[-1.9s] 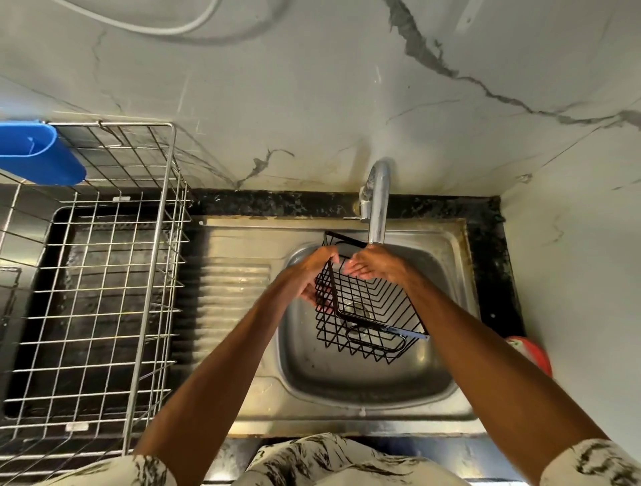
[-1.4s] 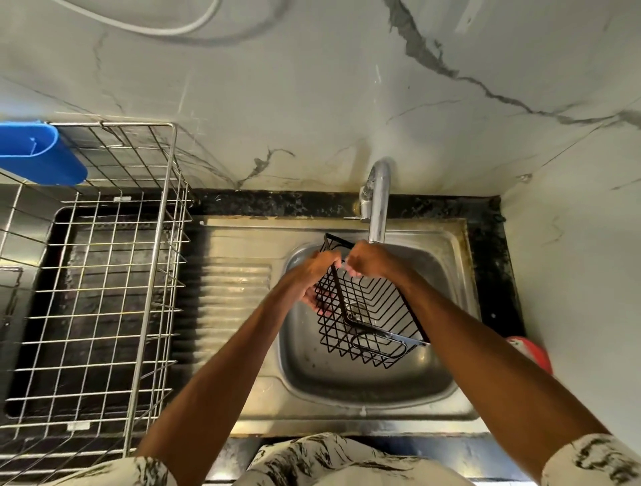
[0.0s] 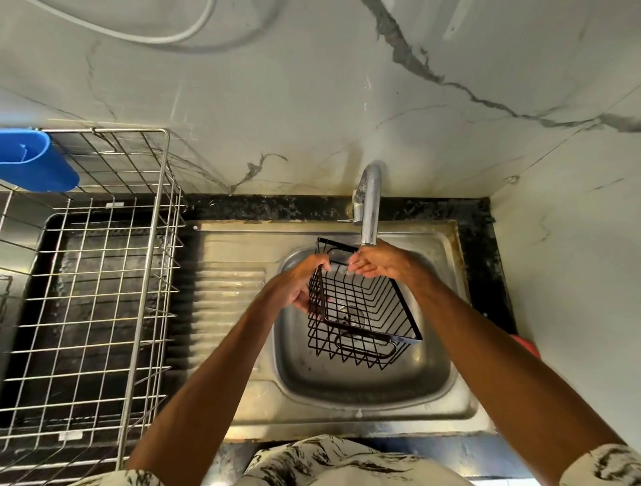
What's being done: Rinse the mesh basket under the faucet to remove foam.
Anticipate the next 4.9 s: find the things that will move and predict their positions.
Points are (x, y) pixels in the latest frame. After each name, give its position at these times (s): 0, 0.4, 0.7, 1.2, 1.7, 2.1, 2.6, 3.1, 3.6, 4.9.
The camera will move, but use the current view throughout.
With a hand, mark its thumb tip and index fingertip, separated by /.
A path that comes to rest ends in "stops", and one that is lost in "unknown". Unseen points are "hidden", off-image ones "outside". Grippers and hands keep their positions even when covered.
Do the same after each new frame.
black wire mesh basket: (358, 308) (344, 296) (352, 299) (361, 307) (355, 309) (376, 311) (363, 321) (344, 302) (348, 295) (343, 287)
left hand: (334, 266)/(324, 272) (324, 253)/(299, 248) (321, 250)/(288, 257) (323, 263)/(317, 270) (321, 271)/(315, 269) (340, 254)/(337, 269) (336, 265)/(328, 279) (311, 252)/(306, 263) (317, 251)/(311, 250) (325, 239)/(314, 235)
right hand: (354, 261)/(350, 262) (354, 265)/(358, 259) (356, 263)/(349, 268) (358, 254)/(350, 258) (364, 269)/(344, 256) (359, 284)/(339, 261) (347, 254)/(355, 241) (360, 277)/(364, 271) (362, 264)/(363, 256) (357, 279)/(334, 251)

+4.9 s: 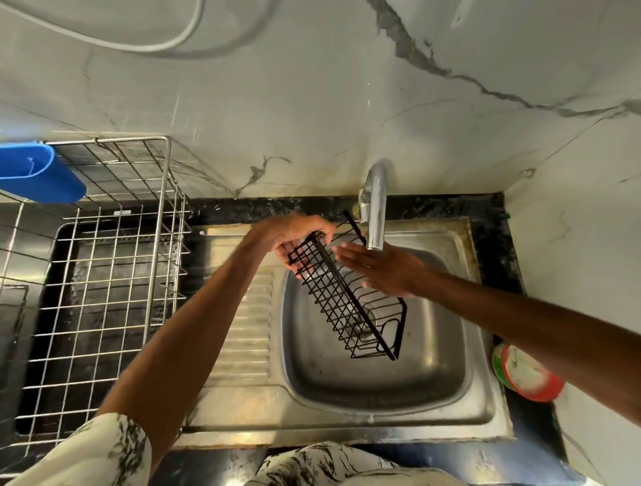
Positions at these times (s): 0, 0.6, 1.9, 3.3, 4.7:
black wire mesh basket: (351, 291) (339, 282) (321, 277) (334, 301) (318, 287)
left hand: (331, 243)/(320, 238) (317, 241)/(311, 241) (288, 264)/(265, 261) (304, 285)/(309, 288) (304, 255)/(307, 247)
right hand: (365, 281)/(340, 253) (378, 305)/(357, 278) (370, 278)/(364, 276) (366, 292)/(349, 266) (354, 293)/(348, 267)

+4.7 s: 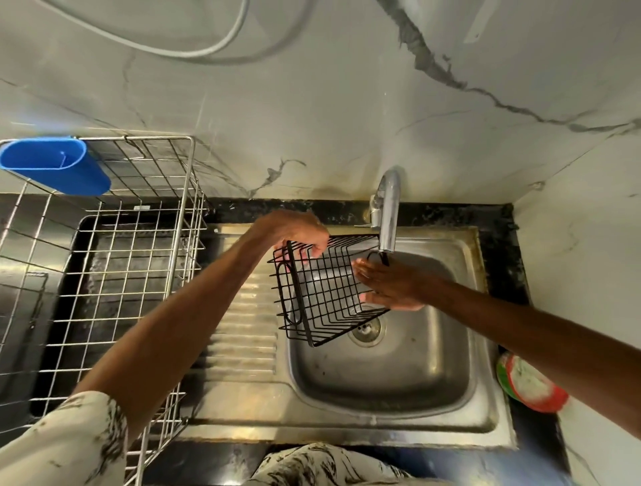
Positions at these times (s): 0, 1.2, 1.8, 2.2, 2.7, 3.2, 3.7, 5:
black wire mesh basket: (329, 287) (327, 293) (346, 295) (361, 303) (360, 310) (349, 294) (346, 293) (386, 303)
left hand: (316, 255)/(320, 248) (322, 275)/(317, 248) (333, 298)/(296, 282) (353, 277)/(334, 275) (353, 283)/(338, 290) (355, 284)/(321, 273) (353, 291)/(319, 259) (355, 296)/(358, 286)
right hand: (363, 295)/(357, 270) (364, 296)/(362, 292) (370, 287)/(363, 286) (378, 293)/(372, 291) (362, 290)/(356, 266) (390, 356)/(379, 342) (360, 317)/(358, 282) (370, 290)/(392, 267)

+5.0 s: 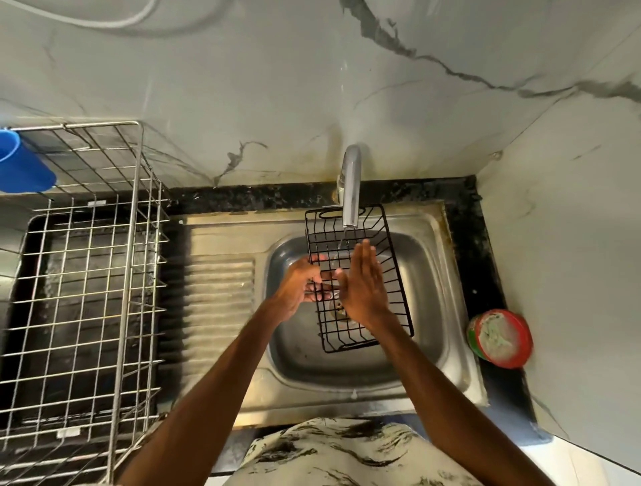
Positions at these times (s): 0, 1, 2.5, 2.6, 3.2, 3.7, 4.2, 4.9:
black wire mesh basket: (357, 280) (354, 286) (344, 259) (343, 256) (346, 250) (346, 250) (350, 245) (345, 241)
left hand: (325, 275)/(329, 265) (329, 267)/(327, 267) (318, 247)/(311, 232) (316, 248)/(311, 233) (310, 241)/(309, 232) (313, 243)/(315, 233) (317, 240)/(315, 225) (316, 234)/(309, 222)
right hand: (341, 269)/(362, 244) (334, 269)/(342, 240) (313, 268)/(315, 239) (333, 258)/(342, 232) (321, 276)/(326, 247) (310, 295)/(314, 265) (348, 244)/(337, 252) (347, 265)/(343, 270)

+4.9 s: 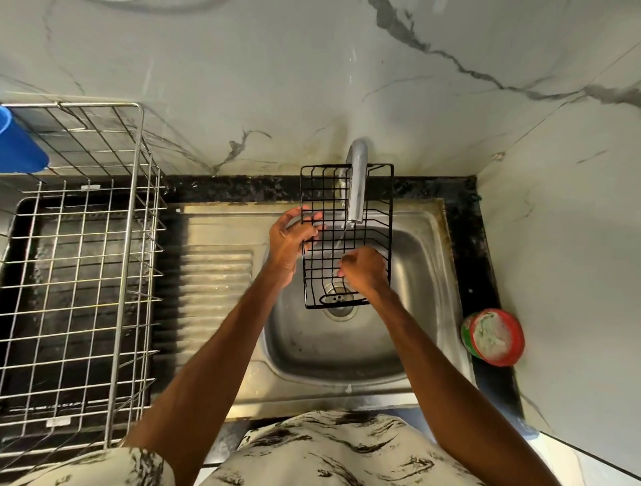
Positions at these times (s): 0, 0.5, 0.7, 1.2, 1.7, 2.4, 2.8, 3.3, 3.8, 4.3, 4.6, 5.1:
black wire mesh basket: (347, 236) (350, 259) (350, 262) (351, 262) (352, 253) (339, 242) (334, 237) (330, 236) (337, 226) (340, 226) (338, 227) (335, 247)
left hand: (318, 229)/(310, 216) (325, 242)/(316, 237) (326, 244)/(315, 236) (326, 245)/(315, 236) (327, 236)/(318, 224) (313, 232)/(301, 220) (307, 226)/(295, 215) (305, 227)/(299, 219) (312, 215)/(301, 208) (314, 213)/(302, 205) (312, 217)/(301, 209) (315, 231)/(303, 222)
right hand: (347, 261)/(343, 266) (345, 272)/(352, 248) (346, 268)/(347, 260) (347, 270)/(342, 255) (341, 233)/(329, 238) (327, 293)/(332, 308) (322, 281)/(334, 271) (325, 287)/(335, 270) (345, 230)/(337, 223) (349, 257)/(343, 259) (346, 264)/(335, 265) (359, 244)/(351, 235)

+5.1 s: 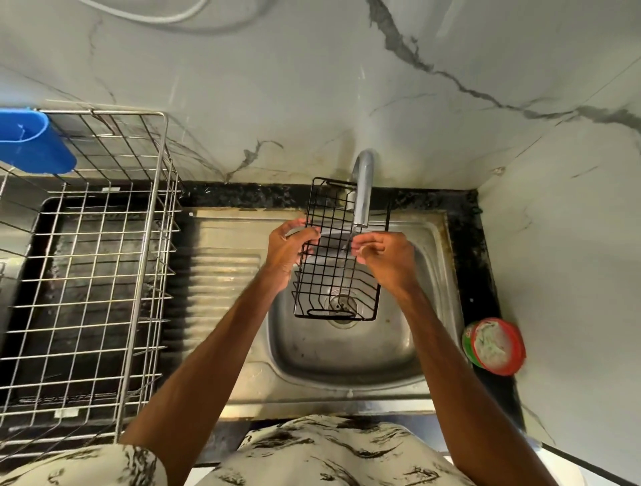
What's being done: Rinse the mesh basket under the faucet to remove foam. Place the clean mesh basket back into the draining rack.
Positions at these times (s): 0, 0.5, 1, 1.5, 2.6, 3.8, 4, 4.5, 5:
black wire mesh basket: (340, 252) (309, 287) (303, 269) (301, 267) (330, 313) (316, 348) (298, 333) (18, 262) (14, 312)
left hand: (321, 236)/(310, 227) (297, 259)/(280, 248) (288, 243)/(268, 232) (287, 241)/(267, 231) (266, 292)/(244, 281) (305, 344)/(275, 334) (283, 325)/(257, 332) outside outside
right hand: (363, 249)/(356, 240) (379, 232)/(374, 224) (350, 207)/(346, 206) (362, 201)/(359, 198) (367, 289)/(352, 297) (334, 348)/(375, 277) (313, 327)/(360, 256) outside/(125, 172) (20, 287)/(93, 259)

